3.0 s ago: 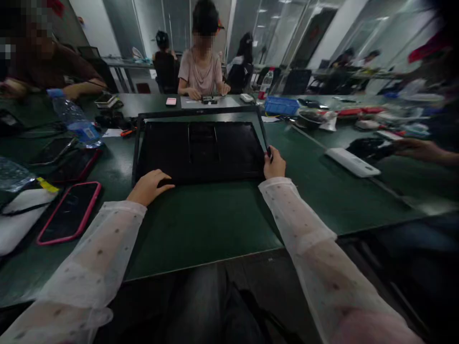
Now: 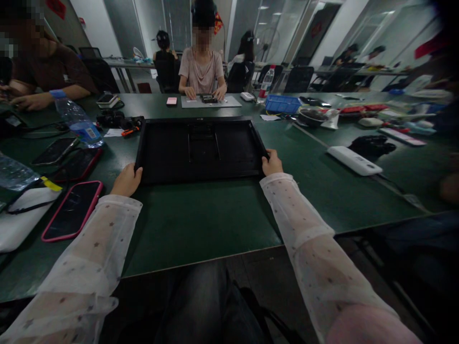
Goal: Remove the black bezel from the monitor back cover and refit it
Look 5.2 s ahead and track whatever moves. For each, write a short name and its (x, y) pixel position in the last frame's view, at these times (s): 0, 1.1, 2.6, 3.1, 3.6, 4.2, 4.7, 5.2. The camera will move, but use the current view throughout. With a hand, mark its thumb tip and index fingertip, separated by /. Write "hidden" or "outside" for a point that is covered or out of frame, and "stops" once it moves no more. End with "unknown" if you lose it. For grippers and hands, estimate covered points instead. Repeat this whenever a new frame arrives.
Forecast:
black monitor bezel frame: (201, 149) (201, 149) (200, 149) (224, 142) (289, 137) (309, 137) (312, 102) (298, 74)
black monitor back cover: (202, 150) (202, 150) (200, 150) (223, 143) (288, 138) (303, 141) stops
left hand: (141, 168)/(140, 167) (139, 167)/(139, 167) (137, 166)/(135, 163) (135, 169)/(131, 168) (137, 171)/(135, 166) (137, 171)/(136, 165) (137, 170)/(135, 165) (132, 166)/(132, 163)
right hand: (262, 157)/(262, 149) (258, 157)/(260, 148) (254, 154)/(260, 142) (272, 157)/(280, 146) (311, 168)/(330, 165) (317, 167)/(346, 165) (311, 146)/(345, 126) (318, 141)/(354, 127)

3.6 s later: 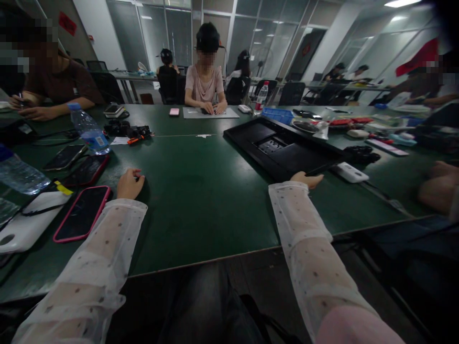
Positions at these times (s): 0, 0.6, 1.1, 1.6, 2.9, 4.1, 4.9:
black monitor bezel frame: (283, 147) (301, 147) (300, 118) (287, 95) (229, 125) (199, 163) (197, 168)
black monitor back cover: (282, 148) (294, 151) stops
left hand: (142, 176)/(140, 172) (143, 176)/(141, 171) (142, 176)/(140, 171) (138, 172)/(137, 169) (140, 163)/(130, 158) (141, 176)/(141, 170) (140, 178)/(140, 173)
right hand: (303, 176)/(321, 173) (309, 174)/(334, 173) (302, 156)/(330, 139) (307, 152)/(336, 140) (277, 153)/(293, 137) (253, 163)/(254, 155) (250, 172)/(249, 160)

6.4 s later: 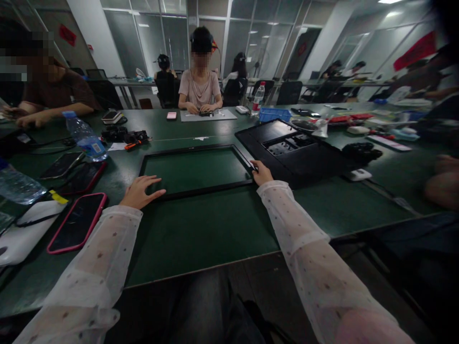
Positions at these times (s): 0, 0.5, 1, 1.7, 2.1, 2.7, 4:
black monitor bezel frame: (194, 169) (196, 165) (193, 126) (192, 102) (208, 128) (202, 151) (200, 160)
black monitor back cover: (291, 150) (291, 150) (291, 150) (233, 151) (204, 159) (203, 158) (201, 161)
left hand: (162, 190)/(160, 181) (164, 188)/(158, 186) (150, 172)/(145, 173) (140, 169)/(136, 168) (152, 174)/(146, 172) (163, 182)/(159, 179) (142, 178)/(138, 172)
right hand: (252, 173)/(248, 161) (257, 166)/(256, 156) (307, 174)/(329, 170) (260, 163)/(269, 147) (260, 156)/(262, 154) (257, 162)/(258, 156) (258, 167)/(258, 160)

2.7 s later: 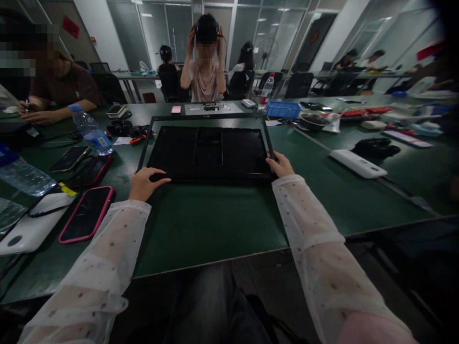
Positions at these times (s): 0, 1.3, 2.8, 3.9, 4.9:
black monitor bezel frame: (208, 146) (206, 156) (204, 159) stops
left hand: (169, 177)/(165, 174) (148, 173)/(144, 167) (141, 170)/(134, 163) (187, 179)/(190, 170) (146, 174)/(144, 170)
right hand: (265, 158)/(266, 152) (265, 163)/(265, 156) (266, 158)/(270, 150) (207, 176)/(203, 169) (261, 161)/(261, 156)

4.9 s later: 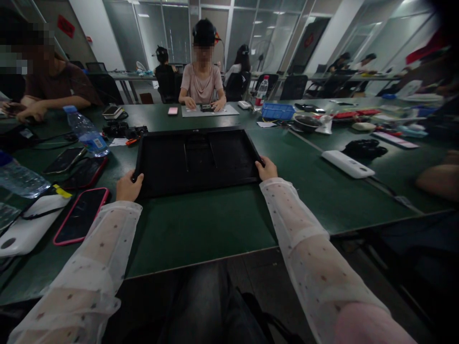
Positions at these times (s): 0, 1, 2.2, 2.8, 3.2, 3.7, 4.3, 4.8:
black monitor bezel frame: (197, 160) (197, 160) (245, 143) (298, 145) (302, 142) (269, 129) (228, 114) (196, 156)
black monitor back cover: (199, 160) (198, 160) (244, 144) (295, 146) stops
left hand: (142, 175)/(140, 171) (142, 175)/(138, 171) (136, 170)/(141, 173) (138, 171)/(143, 172) (139, 171)/(143, 172) (139, 171)/(144, 172) (132, 164)/(124, 159) (138, 170)/(139, 170)
right hand: (255, 162)/(255, 157) (253, 163)/(255, 157) (280, 163)/(294, 155) (279, 159)/(285, 149) (306, 168)/(336, 165) unknown

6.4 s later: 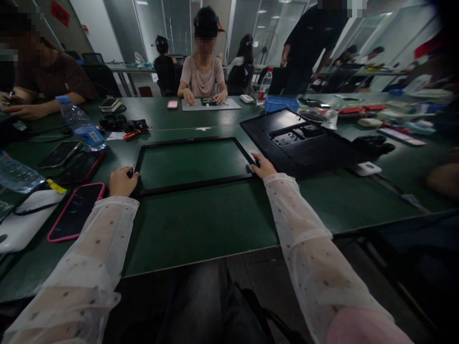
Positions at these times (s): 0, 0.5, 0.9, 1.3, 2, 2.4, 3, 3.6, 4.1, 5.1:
black monitor bezel frame: (195, 164) (194, 163) (199, 157) (203, 152) (204, 130) (205, 121) (202, 138) (202, 148) (202, 151) (198, 154)
black monitor back cover: (299, 141) (299, 141) (299, 141) (299, 141) (287, 140) (215, 147) (201, 151) stops
left hand: (138, 173)/(137, 169) (167, 193)/(164, 178) (165, 183)/(158, 183) (164, 178)/(158, 179) (156, 170)/(152, 169) (155, 170)/(149, 167) (161, 175)/(155, 172) (164, 181)/(159, 177) (149, 168)/(148, 166) (140, 168)/(136, 166)
right hand: (252, 166)/(248, 154) (256, 164)/(249, 154) (261, 156)/(260, 146) (316, 160)/(343, 154) (296, 163)/(324, 155) (260, 160)/(267, 145) (275, 140)/(267, 145) (263, 158)/(263, 153) (261, 160)/(261, 155) (257, 159)/(259, 147)

